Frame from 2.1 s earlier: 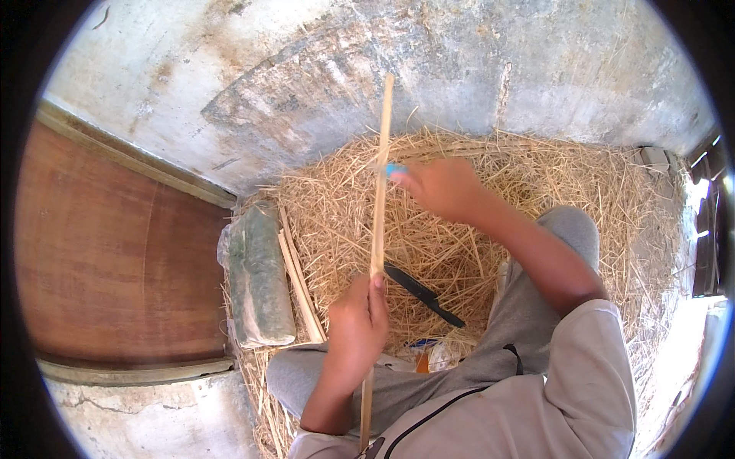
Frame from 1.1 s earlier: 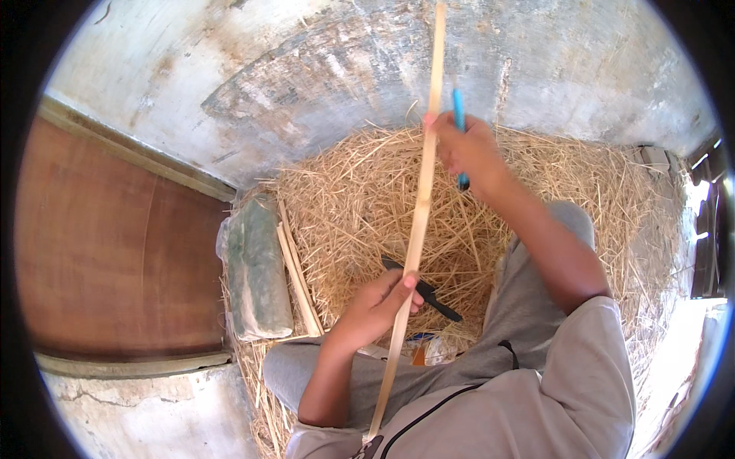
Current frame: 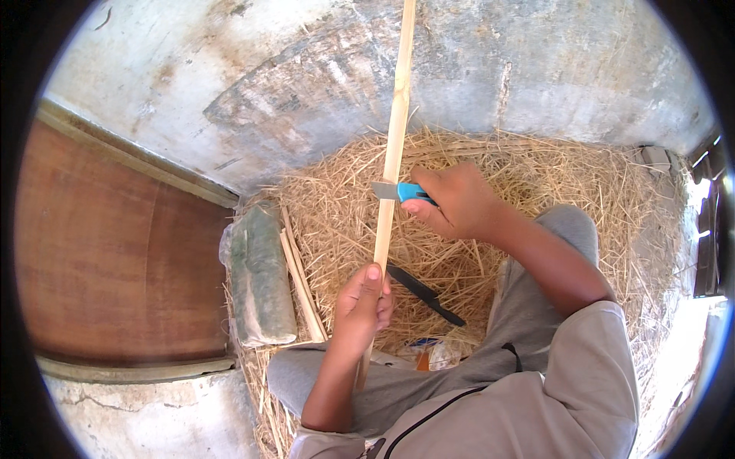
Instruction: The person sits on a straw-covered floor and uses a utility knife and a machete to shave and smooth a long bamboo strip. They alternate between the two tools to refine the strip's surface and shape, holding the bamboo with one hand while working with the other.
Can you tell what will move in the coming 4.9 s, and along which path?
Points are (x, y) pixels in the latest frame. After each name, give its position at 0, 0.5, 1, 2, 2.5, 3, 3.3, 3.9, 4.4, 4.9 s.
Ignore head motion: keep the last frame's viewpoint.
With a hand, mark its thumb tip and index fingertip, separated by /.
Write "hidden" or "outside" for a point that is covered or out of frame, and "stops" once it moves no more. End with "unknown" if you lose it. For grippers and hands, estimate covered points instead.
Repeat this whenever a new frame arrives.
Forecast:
long bamboo strip: (392, 166) (393, 150) (405, 150) (335, 165) (359, 167) (327, 133) (295, 144) (298, 144) (291, 141) (286, 144)
blue utility knife: (413, 193) (417, 174) (432, 121) (425, 198) (452, 223) stops
black machete: (423, 293) (423, 293) (423, 293) (423, 293) (423, 293) (407, 277) (435, 155) (345, 133) (336, 114) (319, 220)
left hand: (373, 265)/(385, 290) (370, 266)/(381, 294) (384, 272)/(398, 298) (344, 260)/(369, 284) (355, 254)/(373, 277) (322, 248)/(339, 270) (297, 245)/(312, 268) (299, 242)/(311, 266) (299, 244)/(309, 268) (292, 249)/(305, 273)
right hand: (406, 210)/(423, 191) (404, 194)/(429, 172) (417, 137)/(443, 128) (416, 217)/(439, 208) (446, 310)/(454, 297) (432, 285)/(445, 282) (456, 163)/(470, 162) (402, 161)/(421, 169) (394, 157)/(414, 166) (375, 220)/(398, 202)

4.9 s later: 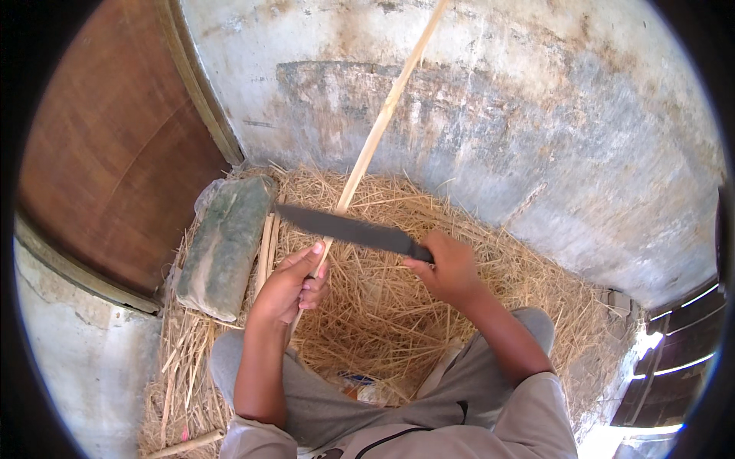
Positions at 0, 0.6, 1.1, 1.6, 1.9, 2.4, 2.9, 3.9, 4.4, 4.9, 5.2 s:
long bamboo strip: (367, 153) (379, 157) (398, 176) (404, 175) (406, 177) (427, 195) (450, 197) (441, 200) (431, 210) (429, 209) (423, 205)
black machete: (367, 235) (356, 239) (425, 170) (426, 171) (428, 171) (549, 126) (405, 216) (384, 256) (465, 169) (440, 178) (442, 178)
left hand: (318, 245)/(318, 273) (326, 250)/(325, 278) (336, 259)/(333, 286) (337, 259)/(333, 288) (342, 259)/(338, 286) (360, 267)/(352, 292) (367, 273)/(361, 298) (363, 273)/(357, 299) (364, 275)/(357, 301) (360, 271)/(352, 295) (356, 266)/(348, 290)
right hand: (403, 258)/(425, 253) (402, 247)/(426, 235) (451, 209)/(470, 206) (446, 226)/(456, 230) (443, 230)/(455, 234) (532, 162)/(521, 182) (435, 253)/(452, 241) (434, 252)/(450, 244) (464, 218)/(474, 222) (454, 228)/(465, 233) (458, 222)/(466, 229)

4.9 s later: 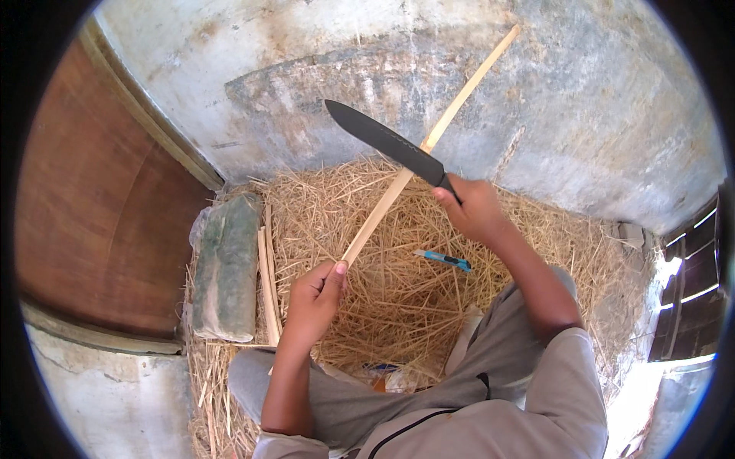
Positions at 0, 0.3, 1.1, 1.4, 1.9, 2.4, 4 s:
long bamboo strip: (399, 184) (391, 181) (393, 181) (382, 181) (380, 181) (382, 183) (414, 179)
black machete: (400, 149) (403, 148) (436, 132) (397, 149) (397, 147) (389, 192) (506, 115)
left hand: (344, 264)/(342, 290) (337, 260)/(338, 286) (332, 269)/(329, 291) (328, 264)/(325, 284) (326, 267)/(325, 285) (328, 271)/(326, 288) (337, 286)/(336, 304)
right hand: (430, 197)/(446, 198) (434, 189)/(447, 194) (441, 186)/(454, 188) (425, 202)/(440, 199) (420, 200)/(441, 197) (425, 184)/(439, 188) (512, 133)/(490, 165)

